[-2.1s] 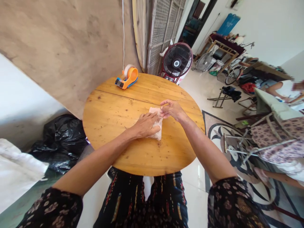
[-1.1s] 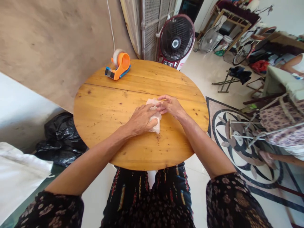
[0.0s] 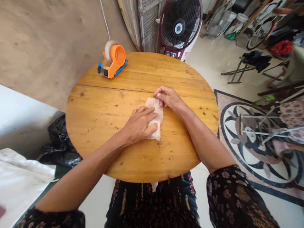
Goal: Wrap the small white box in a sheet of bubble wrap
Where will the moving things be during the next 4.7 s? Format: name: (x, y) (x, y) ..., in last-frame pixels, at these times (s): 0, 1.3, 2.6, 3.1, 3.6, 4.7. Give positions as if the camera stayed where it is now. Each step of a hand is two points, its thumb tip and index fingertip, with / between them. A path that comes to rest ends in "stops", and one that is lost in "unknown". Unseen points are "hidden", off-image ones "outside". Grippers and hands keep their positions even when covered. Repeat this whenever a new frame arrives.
left hand: (154, 124)/(157, 118) (154, 124)/(158, 118) (155, 124)/(158, 118) (154, 124)/(157, 118) (154, 125)/(156, 110) (155, 124)/(153, 122)
right hand: (157, 95)/(155, 96) (157, 100)/(157, 99) (156, 93)/(159, 98) (153, 90)/(155, 96) (154, 99)/(152, 92) (154, 98)/(152, 90)

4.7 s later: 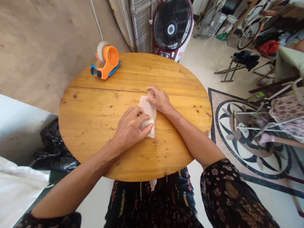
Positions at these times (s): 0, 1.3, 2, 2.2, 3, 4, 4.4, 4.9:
small white box in bubble wrap: (148, 115) (147, 112) (146, 125) (144, 126) (143, 133) (146, 136) (148, 132) (146, 135)
right hand: (148, 98)/(147, 90) (149, 94)/(145, 83) (149, 118)/(142, 103) (147, 130)/(137, 117) (148, 135)/(147, 122) (148, 146)/(138, 139) (155, 149)/(144, 140) (157, 147)/(151, 136)

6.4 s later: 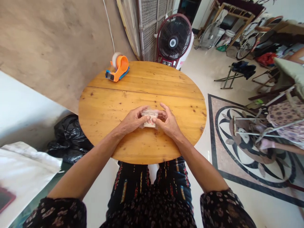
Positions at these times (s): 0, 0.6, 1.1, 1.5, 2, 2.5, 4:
right hand: (152, 119)/(160, 102) (154, 118)/(157, 103) (152, 112)/(154, 100) (154, 109)/(151, 104) (152, 109)/(149, 107) (153, 114)/(146, 107) (149, 127)/(155, 106)

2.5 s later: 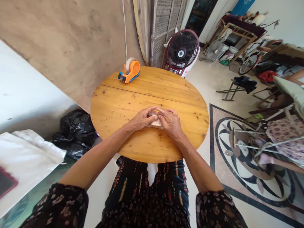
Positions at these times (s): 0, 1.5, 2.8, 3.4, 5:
left hand: (159, 117)/(160, 110) (156, 113)/(158, 109) (156, 124)/(159, 110) (152, 125)/(154, 106) unknown
right hand: (160, 116)/(155, 109) (155, 127)/(162, 109) stops

